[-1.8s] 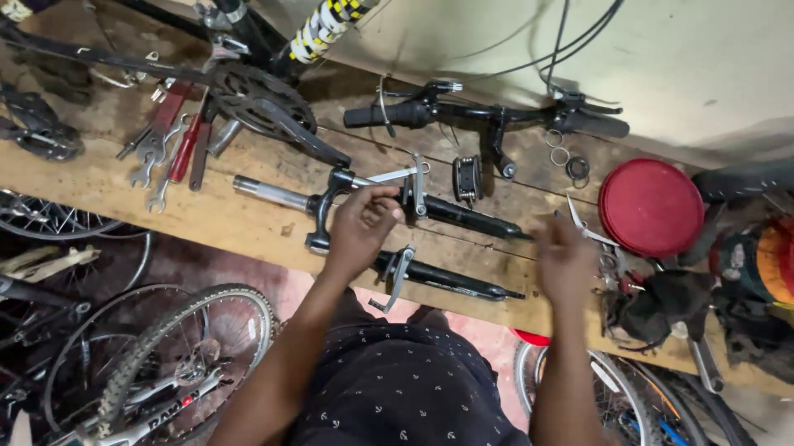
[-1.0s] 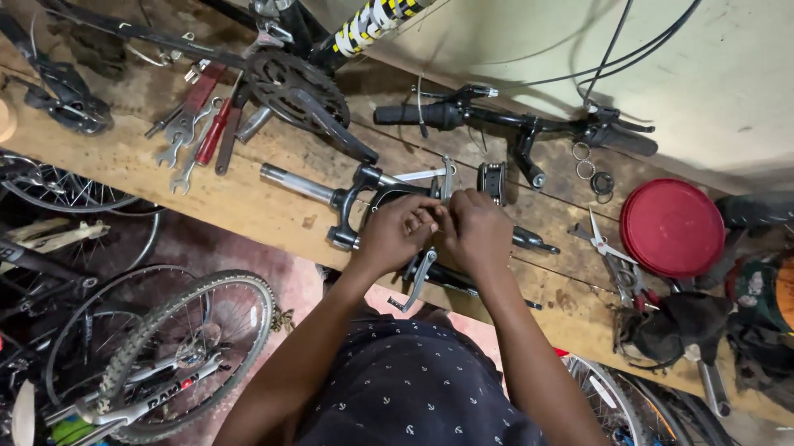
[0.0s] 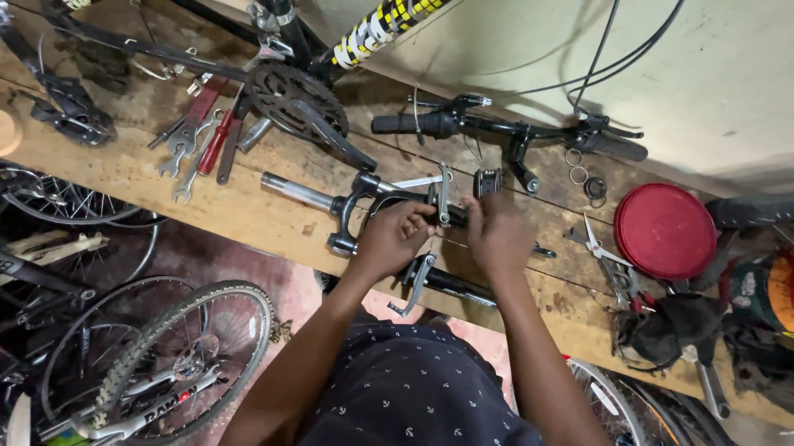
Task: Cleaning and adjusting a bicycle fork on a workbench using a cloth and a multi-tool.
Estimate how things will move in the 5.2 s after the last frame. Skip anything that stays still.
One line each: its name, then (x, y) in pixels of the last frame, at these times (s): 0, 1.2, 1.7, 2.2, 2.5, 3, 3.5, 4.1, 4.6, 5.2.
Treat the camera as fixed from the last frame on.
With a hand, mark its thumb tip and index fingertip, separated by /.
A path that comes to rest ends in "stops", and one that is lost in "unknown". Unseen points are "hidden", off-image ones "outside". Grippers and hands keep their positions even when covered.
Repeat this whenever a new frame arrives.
black and silver folding multi-tool: (488, 185) (526, 209) (512, 216) (503, 192) (482, 179) (481, 186) (484, 197) (475, 201) (495, 229) (497, 199)
left hand: (426, 231)/(431, 210) (428, 229)/(435, 217) (477, 233)/(476, 222) (456, 228)/(461, 188) (460, 211)/(461, 171) (469, 205)/(474, 206) (463, 206)/(474, 220) (476, 222)/(483, 233) (481, 243)/(483, 261) (435, 232)/(440, 197)
right hand: (466, 203)/(481, 209) (539, 218)/(516, 177) (524, 211)/(515, 191) (512, 195)/(523, 159) (477, 184)/(501, 151) (498, 179)/(500, 160) (503, 209)/(514, 182) (497, 218)/(500, 205) (499, 226)/(492, 181) (474, 209)/(511, 178)

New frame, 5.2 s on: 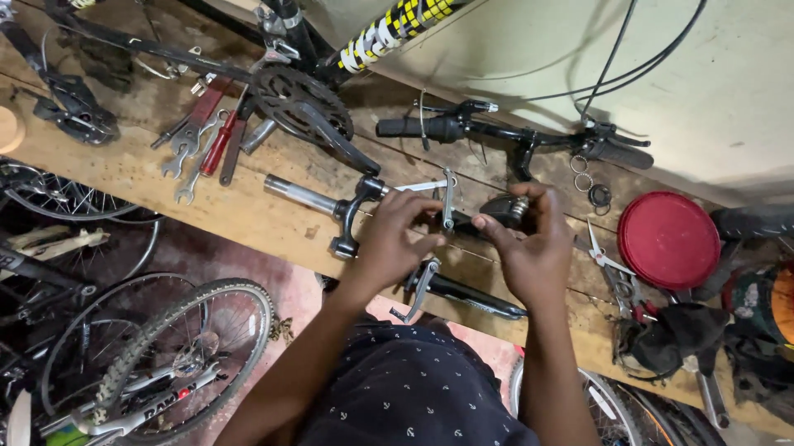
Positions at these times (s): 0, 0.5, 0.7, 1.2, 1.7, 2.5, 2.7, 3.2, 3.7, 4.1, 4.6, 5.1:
black and silver folding multi-tool: (502, 212) (492, 206) (490, 207) (479, 211) (480, 215) (473, 216) (471, 218) (476, 219) (462, 222) (467, 213) (462, 211) (456, 211)
left hand: (439, 242)/(444, 208) (441, 235)/(451, 221) (442, 235)/(452, 223) (442, 237)/(452, 222) (448, 234)/(452, 223) (443, 234)/(449, 220) (444, 229)/(448, 221) (432, 237)/(449, 220) (458, 236)/(473, 198) (482, 228)/(467, 194) (470, 233)/(469, 191) (448, 232)/(454, 181)
right hand: (479, 222)/(516, 191) (463, 217)/(497, 187) (460, 218)/(493, 188) (453, 222)/(479, 192) (457, 231)/(479, 198) (450, 232)/(466, 194) (458, 242)/(461, 199) (454, 221)/(481, 216) (448, 224)/(471, 214) (538, 251)/(504, 241) (596, 313)/(515, 270) (458, 226)/(461, 202)

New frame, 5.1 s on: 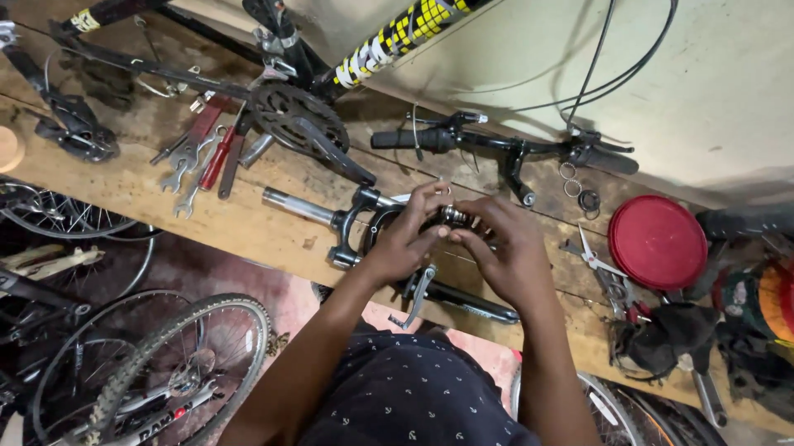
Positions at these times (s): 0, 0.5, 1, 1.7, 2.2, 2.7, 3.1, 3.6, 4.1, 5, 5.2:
black and silver folding multi-tool: (449, 218) (466, 215) (472, 222) (470, 224) (476, 228) (465, 223) (464, 223) (473, 222) stops
left hand: (442, 240)/(446, 190) (480, 236)/(476, 205) (456, 246)/(473, 213) (479, 255)/(472, 211) (456, 252)/(485, 216) (470, 246)/(476, 210) (480, 236)/(465, 201) (464, 245)/(482, 206) (487, 258)/(482, 222) (467, 253)/(491, 204) (472, 236)/(465, 208)
right hand: (451, 233)/(454, 209) (450, 229)/(456, 195) (461, 212)/(488, 221) (448, 216)/(480, 210) (450, 224)/(470, 216) (463, 245)/(465, 206) (441, 220)/(476, 227) (457, 241)/(474, 206) (465, 250)/(470, 200) (447, 219)/(461, 207) (454, 215)/(471, 209)

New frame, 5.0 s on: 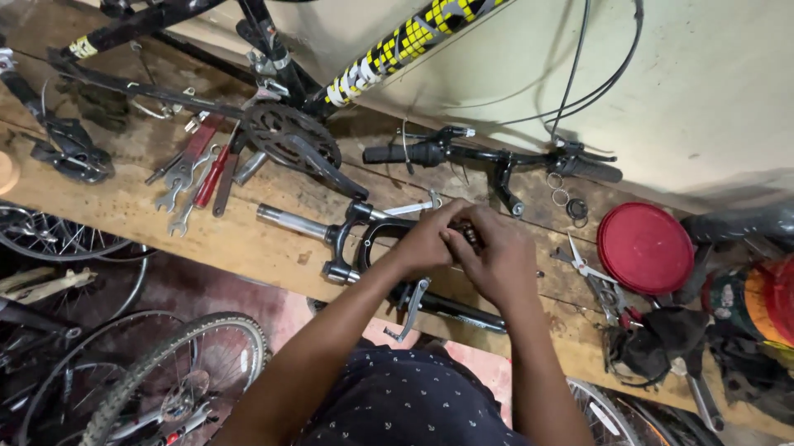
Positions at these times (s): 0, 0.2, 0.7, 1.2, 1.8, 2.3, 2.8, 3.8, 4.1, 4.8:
left hand: (462, 262)/(483, 213) (466, 245)/(458, 218) (467, 263)/(483, 233) (471, 266)/(476, 231) (474, 254)/(478, 214) (472, 253)/(469, 227) (475, 256)/(472, 241) (483, 257)/(476, 236) stops
right hand: (440, 229)/(454, 217) (448, 225)/(464, 218) (452, 241)/(474, 229) (451, 256)/(458, 220) (441, 248)/(471, 221) (445, 244)/(477, 237) (574, 338)/(509, 265) (622, 398)/(514, 313) (543, 353)/(512, 295) (577, 278)/(561, 280)

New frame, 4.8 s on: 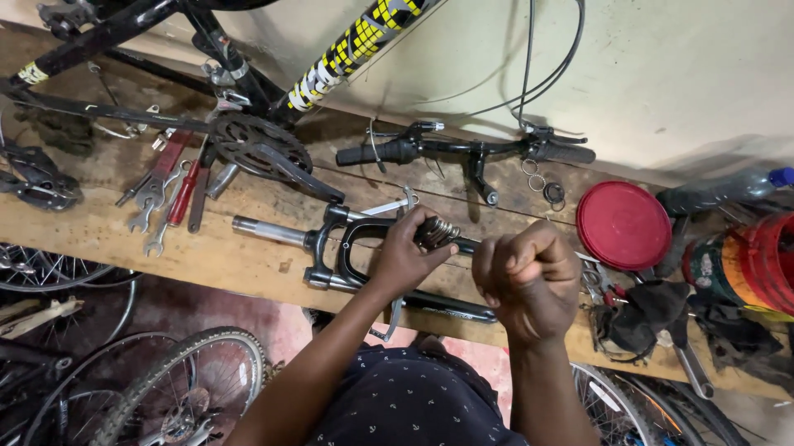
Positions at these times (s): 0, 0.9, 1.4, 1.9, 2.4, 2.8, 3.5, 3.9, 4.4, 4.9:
black and silver folding multi-tool: (437, 233) (422, 238) (426, 230) (432, 225) (428, 225) (438, 230) (434, 223) (432, 227) (437, 229) (427, 234)
left hand: (453, 251)/(442, 229) (433, 259)/(433, 221) (407, 206)/(412, 196) (445, 258)/(448, 208) (444, 264)/(457, 223) (440, 249)/(447, 225) (442, 256)/(441, 206) (437, 253)/(449, 218) (439, 243)/(434, 218) (429, 255)/(437, 217)
right hand: (528, 264)/(516, 267) (420, 258)/(415, 221) (400, 239)/(437, 236) (415, 246)/(412, 206) (400, 233)/(419, 211) (421, 226)/(446, 212) (412, 236)/(423, 218) (420, 246)/(420, 207) (414, 232)/(446, 226) (424, 259)/(420, 227)

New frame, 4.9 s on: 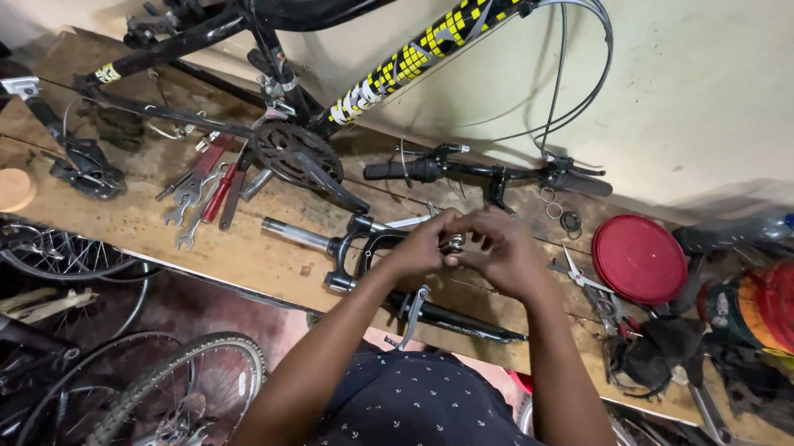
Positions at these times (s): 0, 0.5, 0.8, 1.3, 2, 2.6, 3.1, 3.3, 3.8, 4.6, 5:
left hand: (451, 263)/(462, 227) (470, 261)/(475, 241) (460, 271)/(473, 228) (455, 271)/(479, 226) (457, 267)/(470, 234) (449, 269)/(466, 241) (455, 271)/(455, 227) (439, 265)/(433, 232) (424, 265)/(425, 244) (432, 262)/(446, 237) (430, 265)/(443, 240)
right hand: (450, 263)/(449, 232) (455, 253)/(467, 213) (439, 235)/(454, 223) (459, 261)/(456, 231) (456, 253)/(455, 222) (441, 235)/(454, 224) (444, 258)/(454, 230) (444, 232)/(470, 228) (448, 256)/(462, 228) (424, 241)/(467, 244) (434, 235)/(435, 222)

